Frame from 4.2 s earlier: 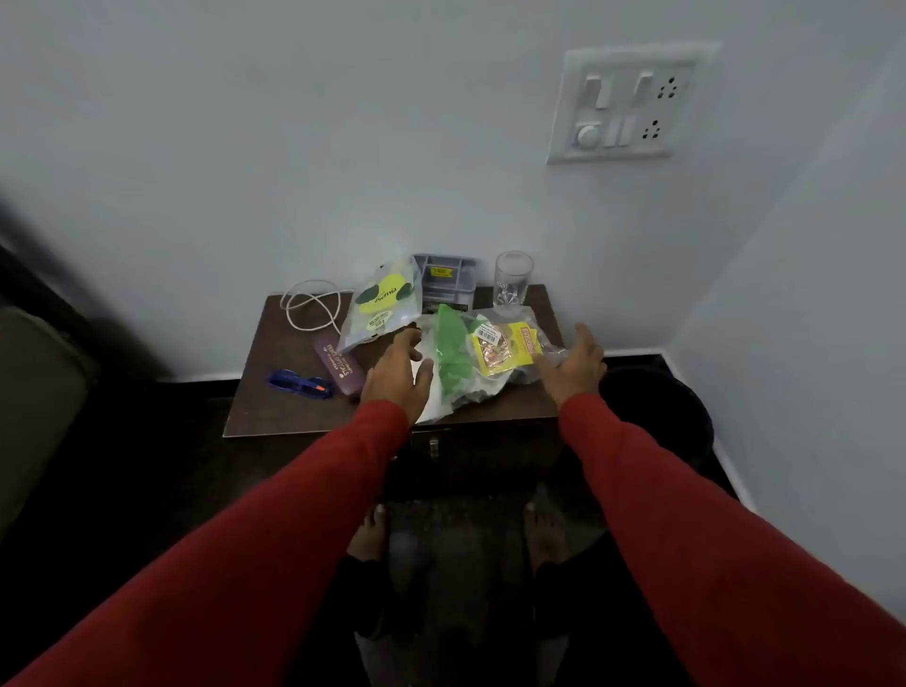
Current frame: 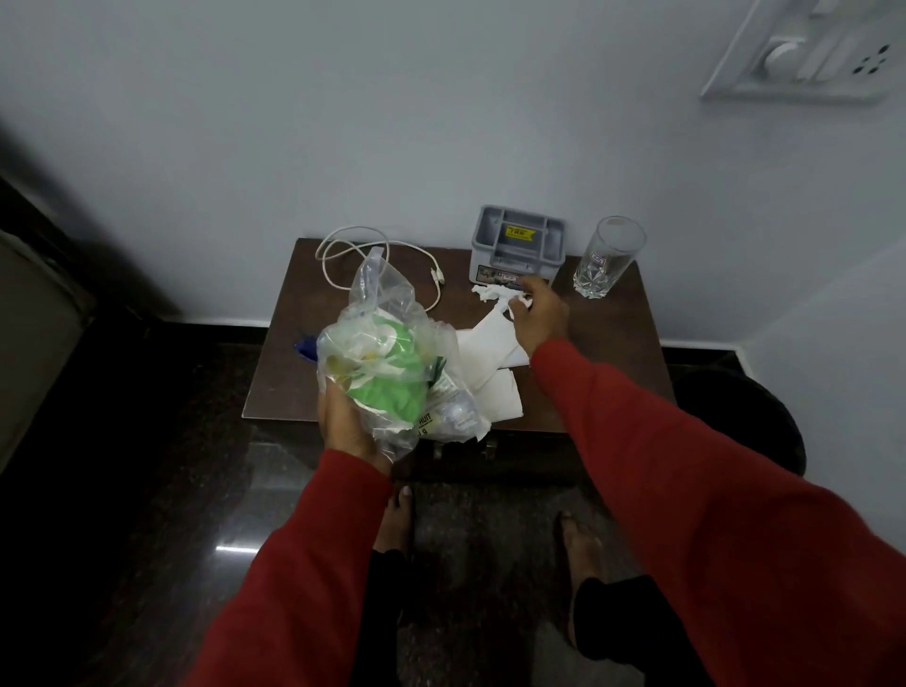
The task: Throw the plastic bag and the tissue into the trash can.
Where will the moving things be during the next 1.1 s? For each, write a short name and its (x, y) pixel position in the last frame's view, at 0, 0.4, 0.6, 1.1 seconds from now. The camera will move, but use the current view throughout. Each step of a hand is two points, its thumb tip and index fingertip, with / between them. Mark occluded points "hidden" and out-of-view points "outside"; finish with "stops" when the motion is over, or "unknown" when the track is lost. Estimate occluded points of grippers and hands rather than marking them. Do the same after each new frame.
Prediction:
small crumpled tissue: (501, 296) (499, 304) (538, 299) (592, 343)
right hand: (518, 308)/(517, 286) (512, 310)/(510, 303) (541, 308)/(545, 306) (592, 353)/(604, 325)

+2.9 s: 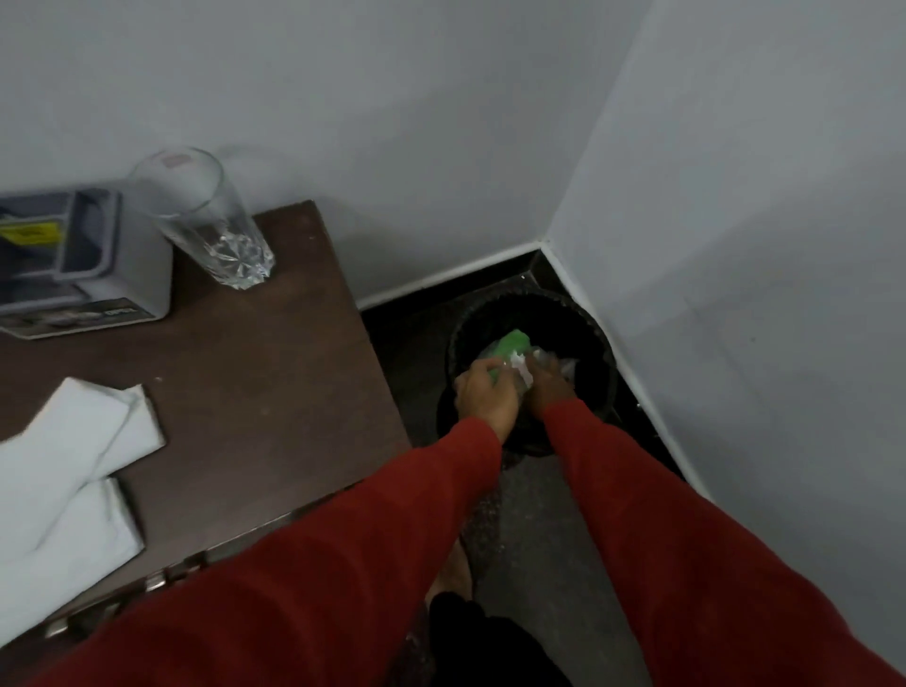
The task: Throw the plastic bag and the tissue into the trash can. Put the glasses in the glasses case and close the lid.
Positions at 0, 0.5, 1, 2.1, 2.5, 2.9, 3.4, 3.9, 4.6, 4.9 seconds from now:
bundle of plastic bags: (515, 357) (503, 396) stops
left hand: (511, 361)/(504, 363) (428, 369)/(452, 364) (77, 506)/(102, 482) outside outside outside outside outside outside outside
right hand: (515, 385)/(525, 354) (538, 364)/(551, 368) (349, 412)/(331, 395) outside outside outside outside outside outside outside

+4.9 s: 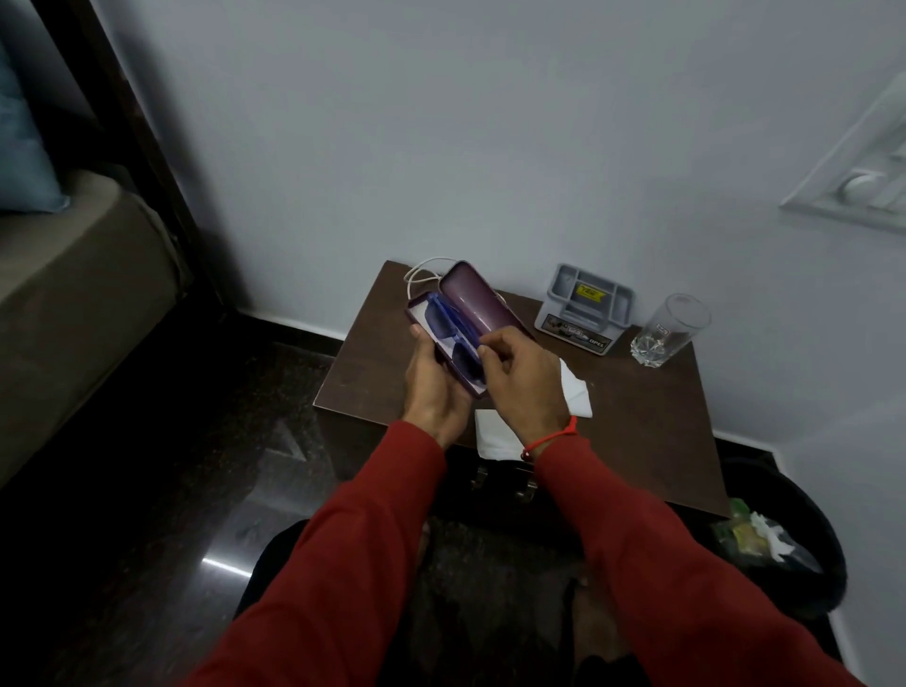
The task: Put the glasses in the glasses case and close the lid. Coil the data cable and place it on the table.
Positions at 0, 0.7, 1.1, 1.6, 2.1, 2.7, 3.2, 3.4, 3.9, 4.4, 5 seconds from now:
purple glasses case: (466, 324) (486, 336) (488, 344) (491, 341) (606, 344) (601, 362) (581, 350) (584, 348) (589, 355) stops
white data cable: (432, 273) (432, 273) (432, 273) (432, 273) (432, 273) (432, 273) (432, 273) (432, 273) (432, 273) (432, 273) (455, 280)
left hand: (417, 327)/(467, 328) (439, 323)/(481, 326) (474, 327)/(485, 324) (474, 328)/(480, 325) (509, 339)/(520, 356) (567, 381)/(567, 378) (554, 368)/(555, 369) (549, 364)/(552, 367) (537, 358)/(542, 359) (511, 341)/(514, 342) (457, 307)/(431, 258)
right hand: (483, 349)/(478, 346) (540, 309)/(514, 316) (499, 362)/(499, 332) (485, 376)/(497, 329) (600, 367)/(618, 345) (624, 390)/(615, 358) (600, 380)/(587, 359) (607, 372)/(592, 358) (621, 338)/(612, 316) (545, 315)/(536, 303) (506, 258)/(500, 258)

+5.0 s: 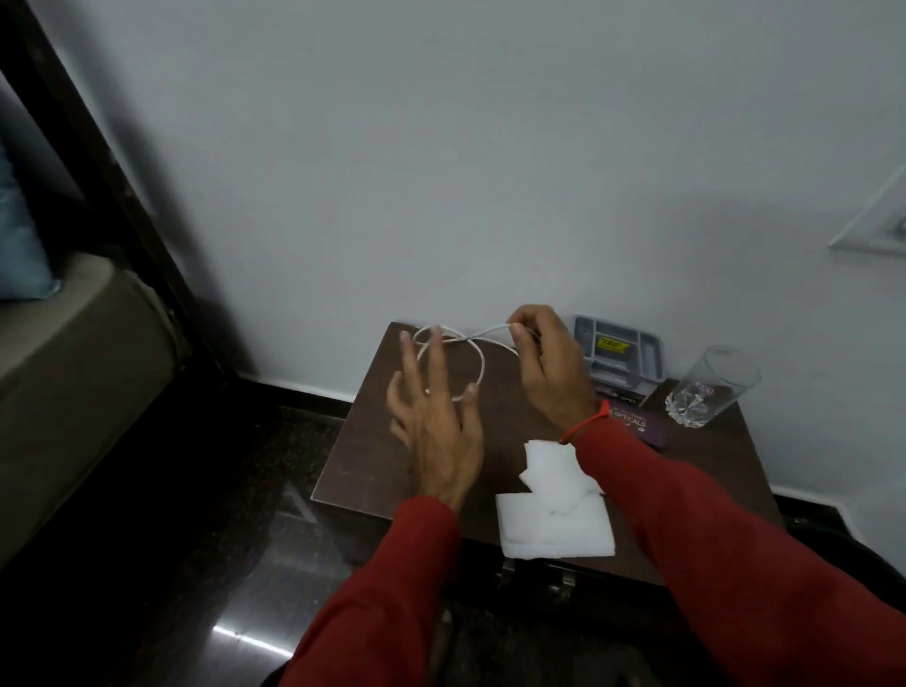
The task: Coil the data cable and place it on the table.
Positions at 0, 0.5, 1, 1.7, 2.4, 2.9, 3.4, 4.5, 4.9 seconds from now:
white data cable: (464, 351) (588, 290) (531, 408) (692, 248) (601, 425) (595, 462) (628, 455) (795, 518) (640, 448)
left hand: (468, 384)/(435, 331) (500, 379)/(512, 398) (562, 407)/(564, 391) (503, 372)/(505, 436) (618, 348)/(635, 320) (674, 392)/(688, 391) (502, 366)/(532, 355) (804, 505)/(772, 616) (587, 321)/(588, 307)
right hand: (520, 326)/(513, 326) (826, 116)/(802, 121) (577, 414)/(552, 402) outside (690, 465)/(667, 448) (631, 478)/(636, 492) (828, 463)/(777, 486) (832, 438)/(801, 445) (687, 545)/(667, 546)

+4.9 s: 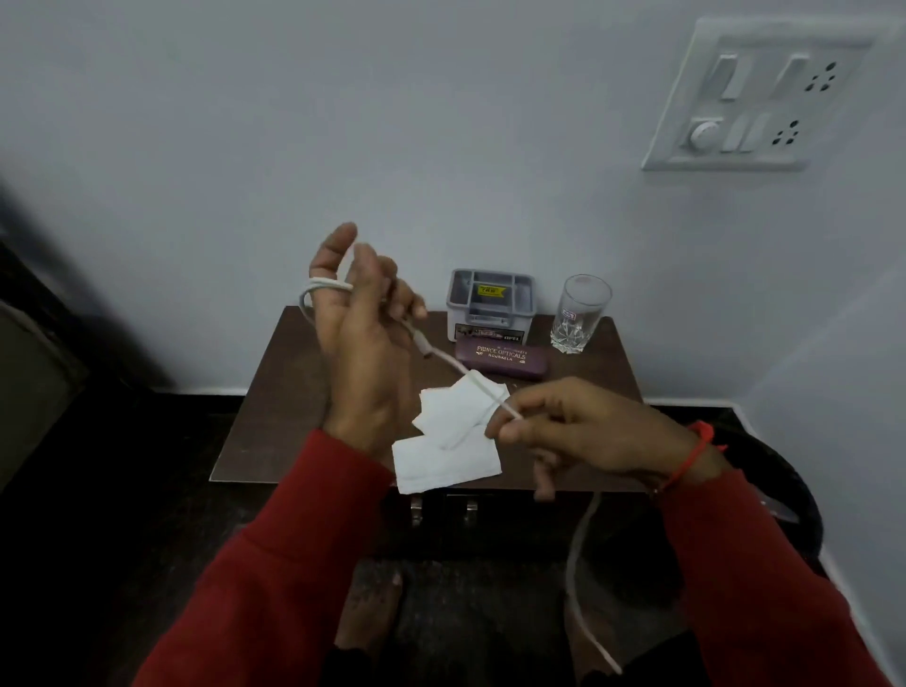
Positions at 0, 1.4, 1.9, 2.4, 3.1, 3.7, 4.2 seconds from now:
white data cable: (446, 357) (436, 407) (415, 379) (419, 388) (445, 413) (476, 395) (466, 390)
left hand: (370, 250)/(368, 237) (442, 326)/(444, 396) (451, 346)/(460, 395) (432, 343)/(435, 384) (431, 338)/(428, 404) (435, 340)/(479, 378) (429, 362)/(452, 349)
right hand: (503, 433)/(493, 439) (487, 410)/(468, 412) (455, 450)/(431, 421) (506, 379)/(501, 374) (467, 406)/(453, 400) (502, 376)/(489, 358) (501, 380)/(485, 364)

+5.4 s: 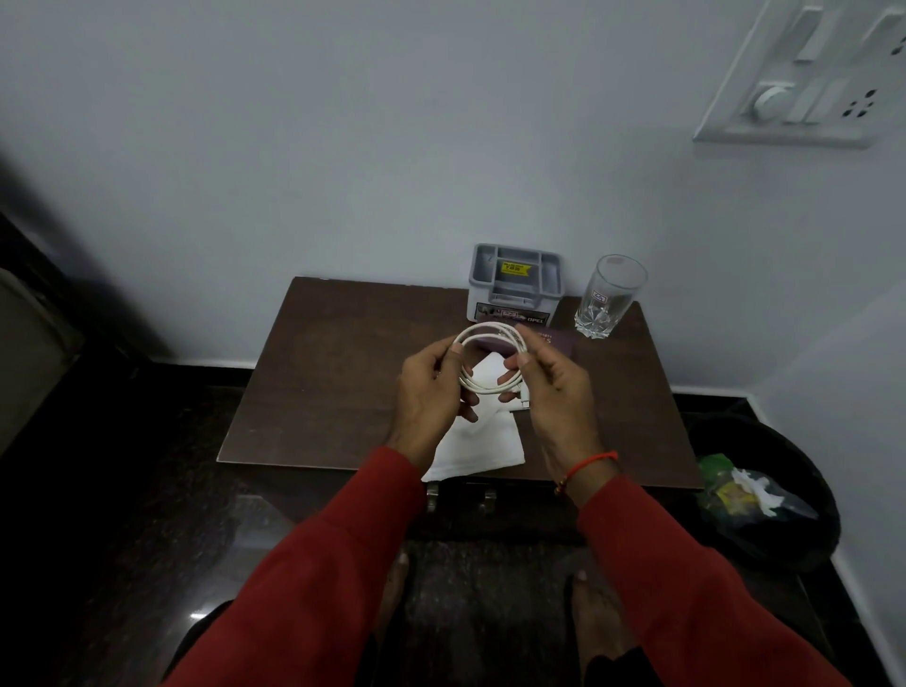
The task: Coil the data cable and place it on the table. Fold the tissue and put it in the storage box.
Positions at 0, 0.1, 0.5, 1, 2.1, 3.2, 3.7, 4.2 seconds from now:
white data cable: (490, 357) (491, 358) (447, 318) (410, 301) (394, 298) (411, 303) stops
flat white tissue: (476, 449) (476, 449) (476, 449) (476, 449) (476, 449) (476, 449) (443, 457) (424, 330)
flat white tissue: (494, 385) (494, 385) (494, 385) (494, 385) (494, 385) (494, 385) (471, 393) (486, 352)
left hand: (455, 345)/(477, 339) (457, 342)/(477, 336) (390, 331)/(379, 322) (360, 329)/(349, 320) (362, 321)/(368, 316) (462, 452)/(433, 408) (420, 440)/(413, 427) (431, 348)/(413, 341)
right hand: (524, 357)/(519, 326) (523, 355)/(513, 329) (482, 315)/(469, 306) (434, 293)/(429, 291) (432, 288)/(418, 250) (485, 409)/(458, 386) (478, 421)/(470, 384) (493, 347)/(480, 331)

